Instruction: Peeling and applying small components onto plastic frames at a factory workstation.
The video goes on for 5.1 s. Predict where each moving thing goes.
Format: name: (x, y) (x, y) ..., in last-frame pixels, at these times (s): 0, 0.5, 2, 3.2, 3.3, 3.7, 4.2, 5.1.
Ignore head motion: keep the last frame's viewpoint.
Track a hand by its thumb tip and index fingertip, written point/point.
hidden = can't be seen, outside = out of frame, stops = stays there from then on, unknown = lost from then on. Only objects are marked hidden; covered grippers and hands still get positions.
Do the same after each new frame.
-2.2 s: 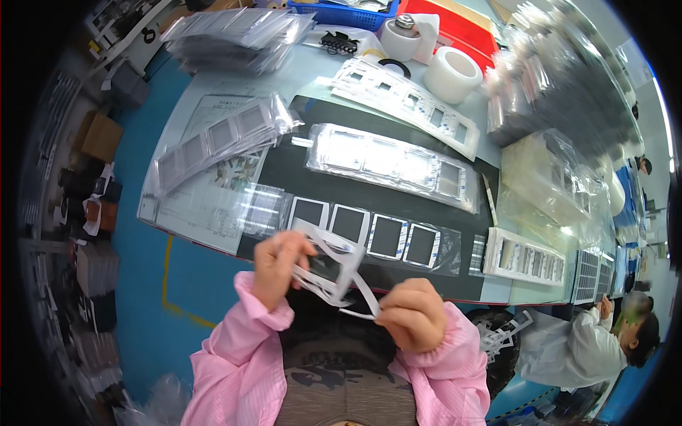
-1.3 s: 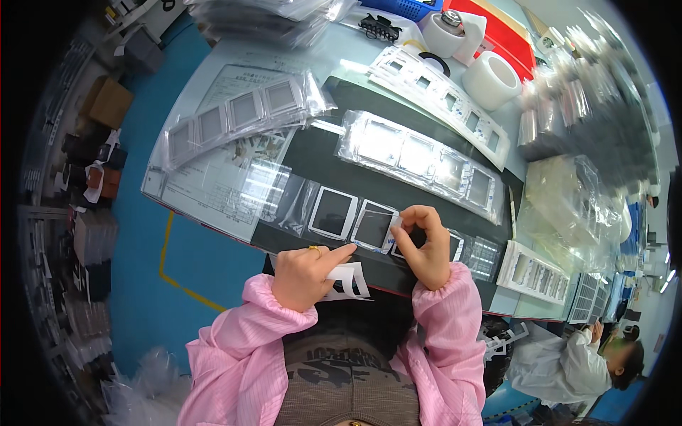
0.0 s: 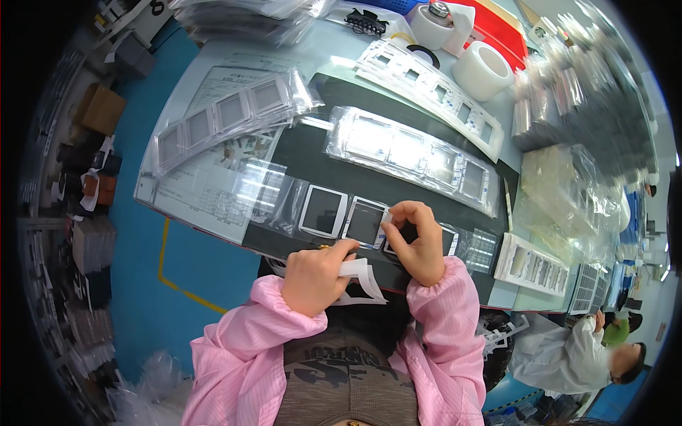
white adhesive backing sheets: (359, 284) (365, 293) (372, 252) (347, 304) (353, 297) (355, 295) (364, 304) (335, 297)
left hand: (354, 261)/(356, 247) (358, 273)/(374, 251) (360, 233)/(375, 203) (350, 280)/(352, 273) (350, 271)/(353, 269) (349, 268)/(352, 275) (356, 313)/(356, 292) (328, 263)/(336, 274)
right hand: (386, 226)/(395, 211) (393, 219)/(397, 209) (398, 220)/(392, 208) (368, 285)/(364, 286) (367, 279)/(369, 272) (364, 278)/(366, 269) (374, 300)/(377, 301) (360, 296)/(350, 276)

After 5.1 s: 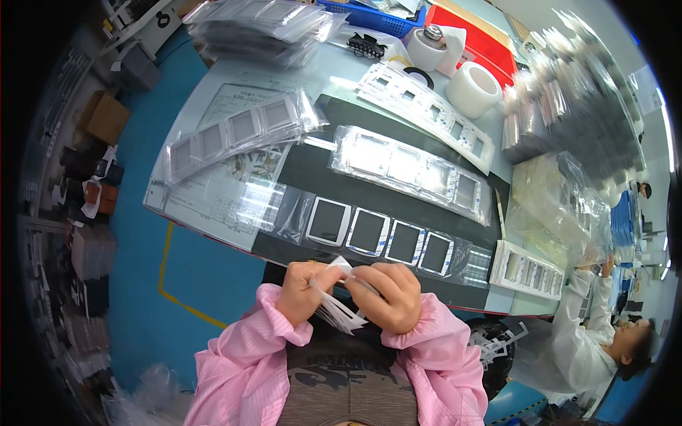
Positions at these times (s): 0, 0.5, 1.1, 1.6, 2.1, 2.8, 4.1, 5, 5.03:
white adhesive backing sheets: (339, 300) (294, 305) (314, 283) (314, 284) (315, 278) (315, 280) (334, 288) stops
thin rectangular adhesive gasket: (347, 293) (358, 237) (330, 222) stops
left hand: (332, 268)/(340, 280) (293, 272)/(284, 266) (308, 258)/(312, 243) (308, 259)/(312, 244) (305, 256)/(309, 240) (307, 256)/(313, 242) (332, 264)/(337, 249) stops
right hand: (362, 299)/(353, 279) (377, 242)/(386, 223) (350, 228)/(356, 212) (350, 228)/(354, 212) (349, 228)/(354, 212) (348, 227)/(353, 210) (353, 216)/(356, 206) (355, 217)/(342, 202) (352, 216)/(337, 202)

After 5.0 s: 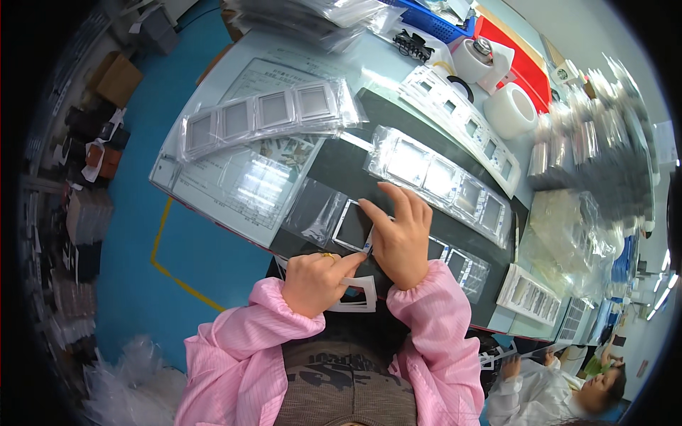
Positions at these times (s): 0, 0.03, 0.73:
right hand: (383, 224)/(373, 207) (380, 223)/(368, 206) (383, 272)/(372, 255)

